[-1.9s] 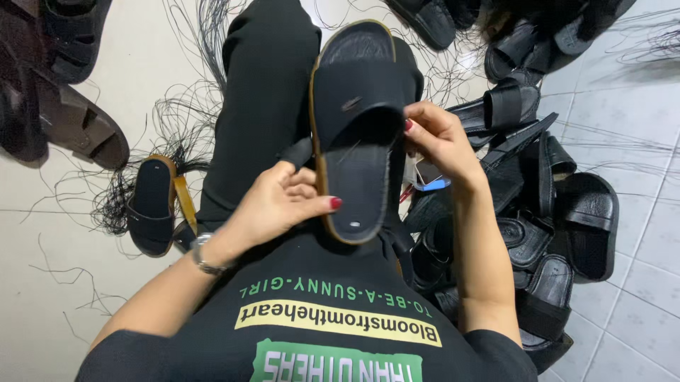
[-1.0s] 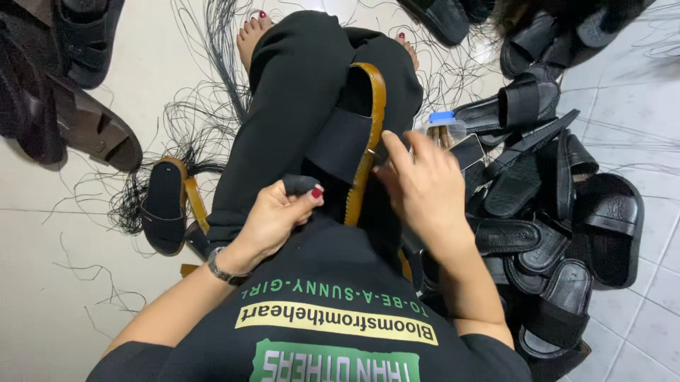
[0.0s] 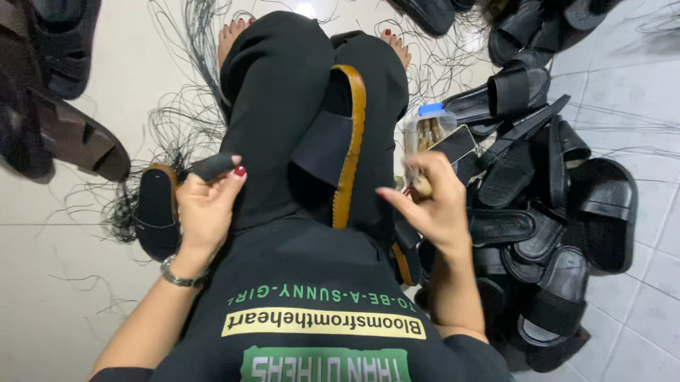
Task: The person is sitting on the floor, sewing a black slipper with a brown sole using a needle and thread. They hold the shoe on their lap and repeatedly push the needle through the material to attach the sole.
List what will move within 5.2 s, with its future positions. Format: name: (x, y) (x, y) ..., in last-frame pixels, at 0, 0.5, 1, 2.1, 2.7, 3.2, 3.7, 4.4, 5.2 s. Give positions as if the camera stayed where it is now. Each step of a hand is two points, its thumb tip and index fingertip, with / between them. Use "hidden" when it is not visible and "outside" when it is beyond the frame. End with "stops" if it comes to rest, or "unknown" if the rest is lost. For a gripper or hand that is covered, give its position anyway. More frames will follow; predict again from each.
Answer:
black slipper with brown sole: (334, 146) (334, 146) (334, 146) (334, 146) (334, 146) (330, 158) (332, 160) (336, 165) (327, 160)
sewing awl with wooden handle: (419, 183) (397, 168) (592, 172) (336, 208) (414, 172) (378, 162) (364, 164) (357, 161) (385, 163)
black sewing thread: (377, 151) (370, 143) (385, 151) hidden hidden hidden hidden hidden (310, 210)
left hand: (241, 169)/(235, 155) (255, 168)/(240, 151) (187, 177)/(172, 181) (304, 216)/(281, 227) (153, 173)/(123, 169) (332, 209)/(301, 168) (343, 203)/(337, 125) (344, 203)/(334, 125) (305, 219)/(306, 207)
right hand: (382, 191)/(403, 160) (381, 160)/(383, 141) (576, 166)/(611, 148) (320, 194)/(345, 149) (422, 191)/(404, 165) (374, 176)/(350, 154) (363, 172)/(362, 164) (360, 171)/(357, 165) (321, 209)/(316, 210)

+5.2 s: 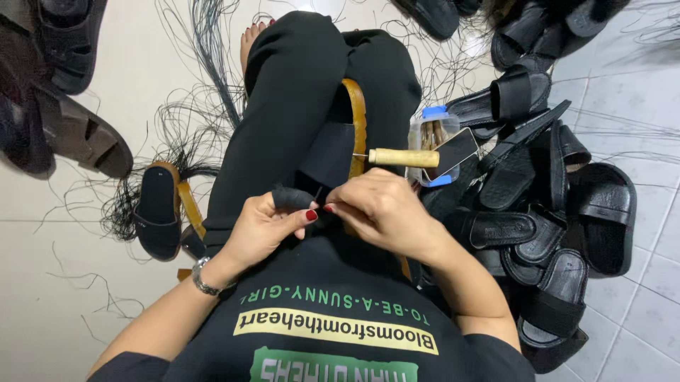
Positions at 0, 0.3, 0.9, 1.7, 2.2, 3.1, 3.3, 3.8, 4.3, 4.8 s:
sewing awl with wooden handle: (399, 158) (378, 150) (427, 188) (404, 164) (413, 171) hidden hidden (417, 162) (409, 162) (402, 162)
black sewing thread: (320, 204) (343, 191) (383, 168) (372, 151) (375, 153) (389, 164) (386, 157) (366, 159) hidden hidden
left hand: (313, 213)/(315, 201) (315, 188)/(313, 188) (262, 190)/(255, 176) (274, 182)/(269, 170) (272, 186)/(268, 174) (138, 197)/(132, 200) (252, 190)/(242, 162) (305, 191)/(284, 181) (201, 175)/(202, 193) (339, 207)/(347, 117)
right hand: (333, 203)/(329, 204) (380, 161)/(365, 147) (399, 197)/(418, 176) (386, 164)/(396, 138) (412, 175)/(403, 156) (670, 197)/(654, 204) (540, 169)/(562, 154) (389, 157)/(390, 166) (438, 149)/(449, 113) (398, 174)/(374, 151)

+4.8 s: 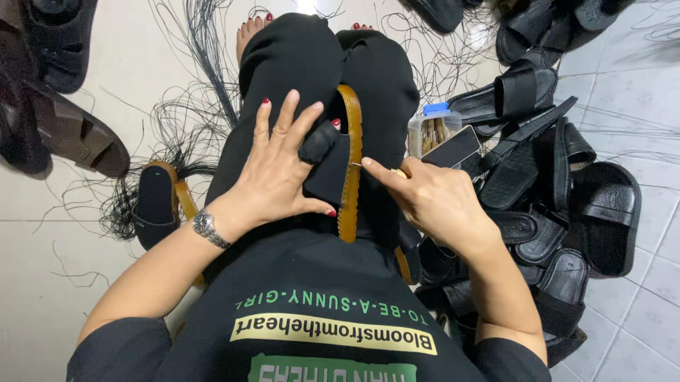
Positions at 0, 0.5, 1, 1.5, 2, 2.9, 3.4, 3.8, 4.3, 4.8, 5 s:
sewing awl with wooden handle: (395, 173) (395, 167) (380, 163) (388, 171) (405, 179) (425, 202) (426, 196) (416, 170) (421, 177) (422, 157) (420, 152)
black sewing thread: hidden hidden hidden hidden (313, 211) (375, 178) (377, 182) (375, 158) stops
left hand: (333, 216)/(340, 126) (337, 215)/(333, 137) (348, 200)/(341, 126) (308, 192)/(285, 174) (306, 219)/(309, 208) (267, 185)/(260, 171) (261, 181)/(255, 167) (229, 183)/(228, 175) (271, 194)/(258, 204) (304, 217)/(302, 189) (298, 219)/(274, 227)
right hand: (393, 184)/(367, 160) (394, 185)/(368, 156) (382, 178)/(362, 161) (375, 175)/(363, 160) (322, 214)/(317, 212) (441, 214)/(426, 198) (399, 197)/(400, 198) (414, 152)/(405, 152) (404, 166)/(406, 140) (395, 148)/(397, 153) (392, 141)/(392, 147)

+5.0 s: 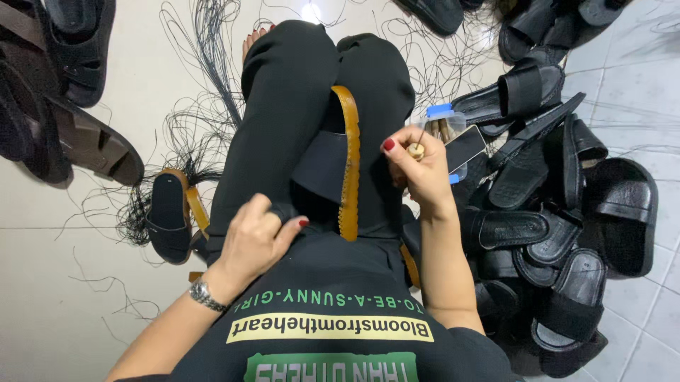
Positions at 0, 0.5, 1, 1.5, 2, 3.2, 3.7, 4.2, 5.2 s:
sewing awl with wooden handle: (415, 150) (401, 153) (389, 162) (364, 152) hidden (367, 160) (386, 181) (404, 200) (408, 174)
black sewing thread: (370, 158) hidden hidden hidden hidden hidden (377, 156) (369, 184) (369, 160)
left hand: (299, 220)/(276, 228) (190, 174)/(160, 196) (336, 214)/(318, 155) (347, 202)/(340, 129) (278, 221)/(285, 212) (317, 198)/(310, 193) (287, 200)/(281, 188) (248, 196)/(242, 181) (299, 220)/(285, 217)
right hand: (388, 140)/(389, 147) (412, 167)/(391, 138) (392, 177)/(363, 153) (366, 166)/(359, 161) (352, 172)/(347, 166) (384, 169)/(378, 170) (463, 200)/(448, 177) (382, 204)/(383, 200) (389, 165)/(386, 141)

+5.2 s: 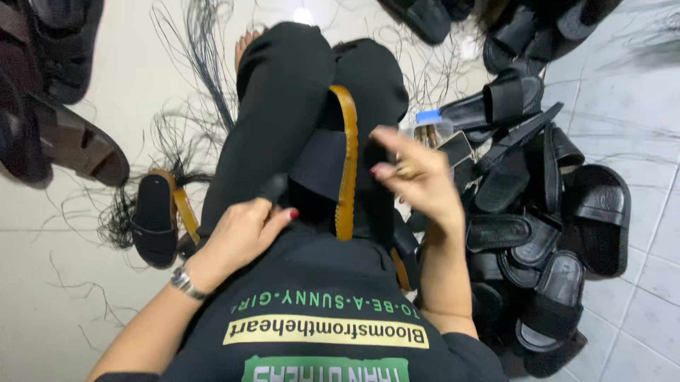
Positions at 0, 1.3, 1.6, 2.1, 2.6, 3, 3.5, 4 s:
sewing awl with wooden handle: (404, 170) (398, 159) (394, 159) (380, 156) (380, 155) (379, 154) (379, 152) (392, 161)
black sewing thread: (364, 157) hidden hidden hidden hidden hidden (301, 196) hidden
left hand: (295, 216)/(280, 214) (163, 179)/(138, 176) (329, 212)/(317, 145) (343, 202)/(334, 130) (339, 200)/(325, 133) (266, 225)/(267, 218) (294, 204)/(294, 206) (318, 207)/(314, 204)
right hand: (383, 162)/(382, 138) (409, 178)/(388, 143) (392, 174)/(368, 149) (383, 173)/(363, 154) (364, 161)/(353, 153) (357, 184)/(349, 159) (365, 168)/(366, 138) (402, 180)/(375, 164)

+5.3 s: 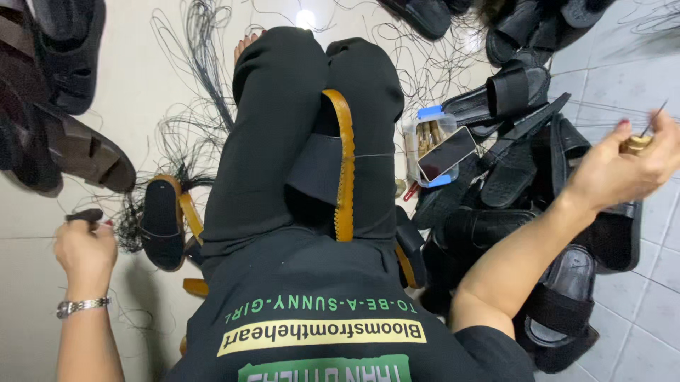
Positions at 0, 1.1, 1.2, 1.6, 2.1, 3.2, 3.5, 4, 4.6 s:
black slipper with brown sole: (327, 167) (327, 167) (327, 167) (327, 167) (312, 181) (324, 177) stops
sewing awl with wooden handle: (637, 142) (403, 156) (400, 159) (403, 177) (415, 175) (389, 190) (386, 185) (387, 184) (377, 189)
black sewing thread: (378, 155) (362, 156) (359, 159) (364, 179) hidden (301, 148) stops
left hand: (107, 215)/(96, 218) (293, 212)/(277, 197) (294, 219)/(274, 224) (259, 228)/(242, 247) (295, 230)/(263, 209) (85, 82)/(59, 52) (254, 118)/(216, 90) (337, 144)/(307, 103) (340, 139)/(304, 99)
right hand: (623, 120)/(643, 112) (370, 151)/(375, 154) (366, 154)/(372, 156) (370, 174)/(374, 174) (415, 177)/(413, 168) (383, 198)/(359, 176) (379, 189)/(353, 170) (386, 200)/(356, 172) (377, 205)/(356, 172)

